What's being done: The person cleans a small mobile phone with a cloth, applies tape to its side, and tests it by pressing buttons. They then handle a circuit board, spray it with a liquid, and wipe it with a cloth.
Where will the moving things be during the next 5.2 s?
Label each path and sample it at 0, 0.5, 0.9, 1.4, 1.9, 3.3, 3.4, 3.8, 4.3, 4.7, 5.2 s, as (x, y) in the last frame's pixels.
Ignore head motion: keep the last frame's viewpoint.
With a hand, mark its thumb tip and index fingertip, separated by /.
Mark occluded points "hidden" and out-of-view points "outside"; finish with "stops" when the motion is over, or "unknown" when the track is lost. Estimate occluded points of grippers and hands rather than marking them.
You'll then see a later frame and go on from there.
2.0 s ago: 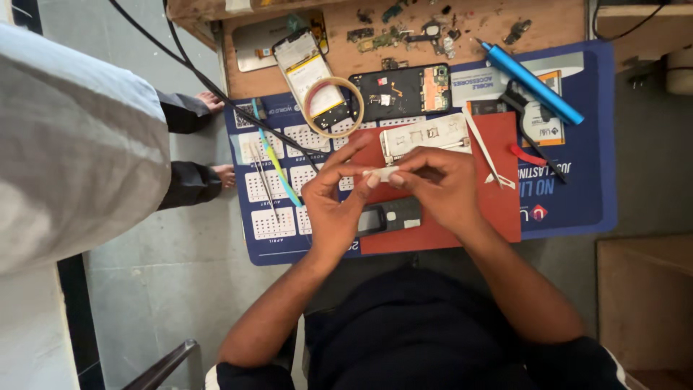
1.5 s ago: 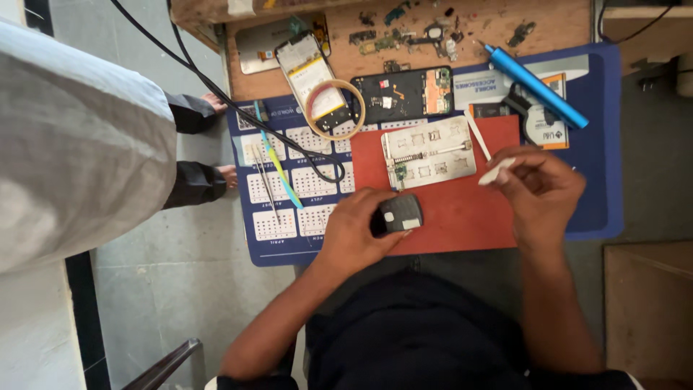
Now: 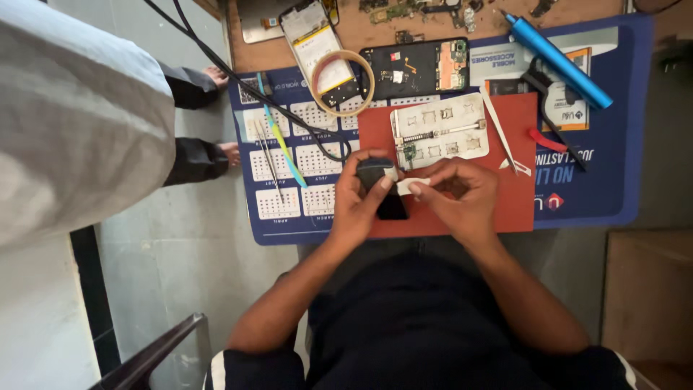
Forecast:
black keypad mobile phone: (382, 186) (380, 192) (381, 191) (383, 189) (382, 188) (382, 204) (383, 205) (380, 212) (375, 203) (372, 196) (376, 188)
strip of masking tape: (412, 185) (420, 179) (421, 176) (404, 187) (400, 183) (388, 198) (389, 203) (387, 215) (390, 210) (385, 202) (391, 191)
left hand: (389, 181)/(382, 161) (369, 169)/(376, 161) (369, 173)/(375, 168) (370, 183)/(382, 168) (387, 188)/(384, 168) (381, 196)/(382, 186) (380, 199)/(382, 189) (379, 210)/(386, 193) (385, 210)/(379, 193) (380, 200)/(375, 185) (376, 193)/(377, 179)
right hand: (417, 184)/(425, 182) (424, 180)/(435, 155) (424, 176)/(424, 171) (407, 189)/(408, 184) (405, 182)/(406, 177) (394, 192)/(394, 190) (393, 195)/(396, 194) (391, 204)/(395, 202) (394, 217)/(394, 197) (386, 204)/(387, 186) (383, 197)/(390, 179)

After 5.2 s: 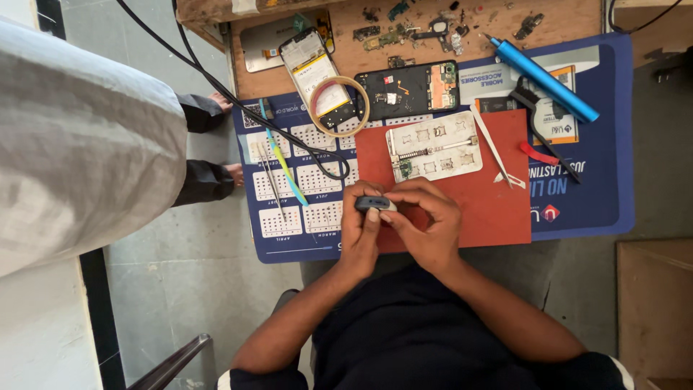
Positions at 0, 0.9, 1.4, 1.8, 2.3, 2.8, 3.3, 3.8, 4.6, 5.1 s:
black keypad mobile phone: (375, 205) (373, 210) (372, 210) (378, 210) (384, 208) (398, 208) (417, 197) (417, 198) (418, 181) (412, 184)
strip of masking tape: (390, 207) (379, 203) (371, 198) (373, 195) (380, 199) (390, 191) (386, 194) (386, 190) (389, 211) (389, 214)
left hand: (375, 209)/(376, 196) (364, 193)/(373, 193) (351, 191)/(365, 190) (354, 193)/(364, 188) (360, 198)/(369, 192) (376, 196)/(384, 189) (383, 206)/(377, 205) (375, 208)/(376, 187) (397, 221)/(396, 220) (398, 221)/(393, 223)
right hand: (383, 212)/(389, 195) (378, 222)/(381, 194) (378, 217)/(382, 204) (384, 211)/(393, 195) (387, 221)/(382, 193) (402, 211)/(402, 179) (426, 198)/(430, 174) (430, 199)/(433, 177) (425, 196)/(451, 137) (419, 205)/(443, 139)

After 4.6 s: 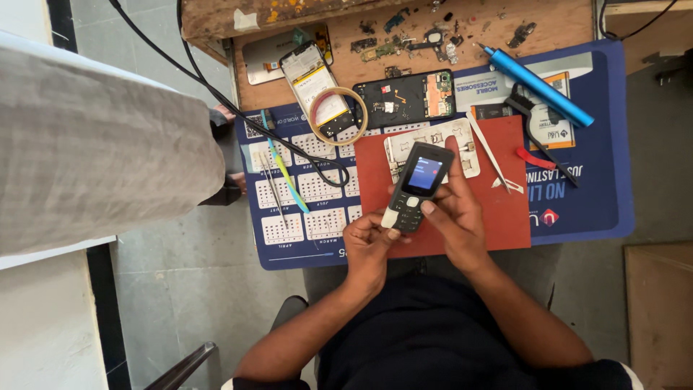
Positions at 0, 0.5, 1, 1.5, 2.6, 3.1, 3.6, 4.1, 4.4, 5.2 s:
black keypad mobile phone: (418, 187) (412, 190) (413, 191) (428, 185) (428, 185) (429, 189) (429, 190) (427, 176) (421, 180) (416, 191)
strip of masking tape: (390, 218) (389, 221) (393, 224) (406, 218) (403, 217) (404, 222) (405, 224) (401, 206) (404, 204) (409, 217)
left hand: (398, 227)/(396, 226) (399, 227)/(394, 229) (402, 229)/(392, 234) (369, 212)/(370, 215) (409, 230)/(405, 187) (411, 235)/(405, 194) (411, 235)/(405, 197) (394, 228)/(381, 210) (414, 227)/(412, 212) (421, 235)/(404, 213)
right hand: (424, 202)/(449, 143) (418, 211)/(441, 146) (421, 212)/(437, 148) (432, 204)/(455, 137) (432, 207)/(461, 136) (435, 207)/(457, 138) (436, 209)/(455, 139) (432, 196)/(457, 130) (437, 199)/(437, 140) (439, 206)/(416, 163)

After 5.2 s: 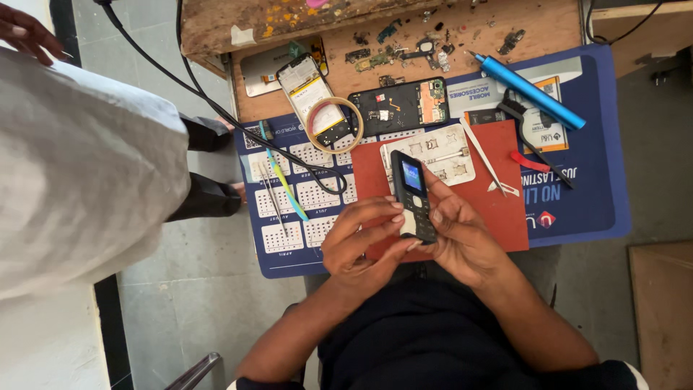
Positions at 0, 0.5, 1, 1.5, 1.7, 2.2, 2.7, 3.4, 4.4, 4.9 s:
black keypad mobile phone: (413, 196) (418, 193) (421, 191) (407, 201) (368, 210) (350, 198) (381, 193) (297, 180) (129, 164) (125, 165)
strip of masking tape: (407, 222) (407, 217) (406, 221) (388, 234) (363, 244) (355, 224) (384, 220) hidden (179, 185) (177, 185)
left hand: (419, 240)/(401, 219) (406, 230)/(401, 223) (409, 238)/(399, 219) (382, 243)/(373, 195) (360, 229)/(355, 207) (352, 212)/(344, 181) (383, 207)/(375, 184) (300, 191)/(294, 176) (130, 186)/(133, 164) (137, 185)/(119, 165)
right hand: (436, 210)/(413, 169) (436, 209)/(425, 160) (436, 208)/(436, 148) (414, 220)/(424, 174) (393, 236)/(402, 171) outside outside (387, 223)/(366, 183) (407, 220)/(394, 214) (402, 224)/(390, 216)

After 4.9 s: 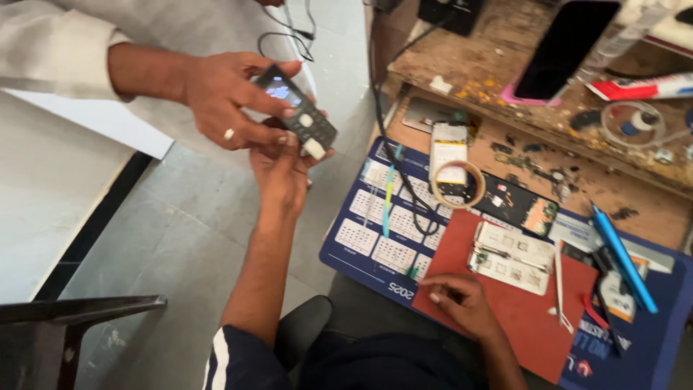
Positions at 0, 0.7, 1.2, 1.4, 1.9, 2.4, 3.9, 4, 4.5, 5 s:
roll of masking tape: (458, 184) (458, 184) (457, 177) (437, 138) (472, 50) (483, 63) stops
torn scrap of masking tape: (441, 85) (441, 85) (441, 85) (441, 85) (437, 86) (433, 87) (534, 300) (547, 303) hidden hidden
left hand: (295, 130)/(288, 109) (365, 184)/(357, 174) (442, 202)/(441, 192) (419, 156)/(426, 131) (452, 80)/(465, 68) (419, 85)/(421, 77) (514, 297)/(524, 296) (516, 319)/(529, 307) (444, 303)/(448, 298) (462, 293)/(483, 229)
right hand: (431, 297)/(424, 284) (428, 302)/(438, 311) (476, 309)/(478, 324) (452, 307)/(459, 323) (451, 305)/(454, 319) (448, 307)/(450, 321) (538, 309)/(537, 300) (565, 314)/(560, 307) outside outside

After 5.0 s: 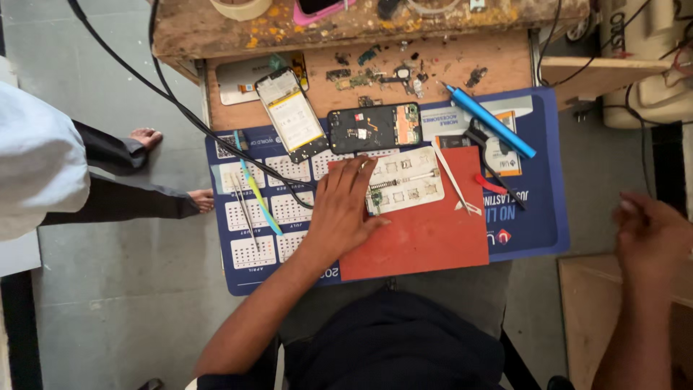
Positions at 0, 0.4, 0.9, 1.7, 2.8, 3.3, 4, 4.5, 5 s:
small green circuit board: (376, 197) (376, 197) (376, 203) (377, 211) (392, 196) stops
left hand: (388, 225)/(371, 159) (381, 222)/(378, 178) (395, 225)/(387, 207) (374, 219)/(368, 207) (387, 211)/(383, 196) (241, 182)/(235, 173) (235, 174)/(232, 171) (230, 175)/(230, 172) (219, 170)/(216, 168)
right hand: (637, 208)/(626, 199) (645, 197)/(646, 197) (664, 188)/(657, 181) (666, 218)/(648, 214) (596, 169)/(594, 176) unknown

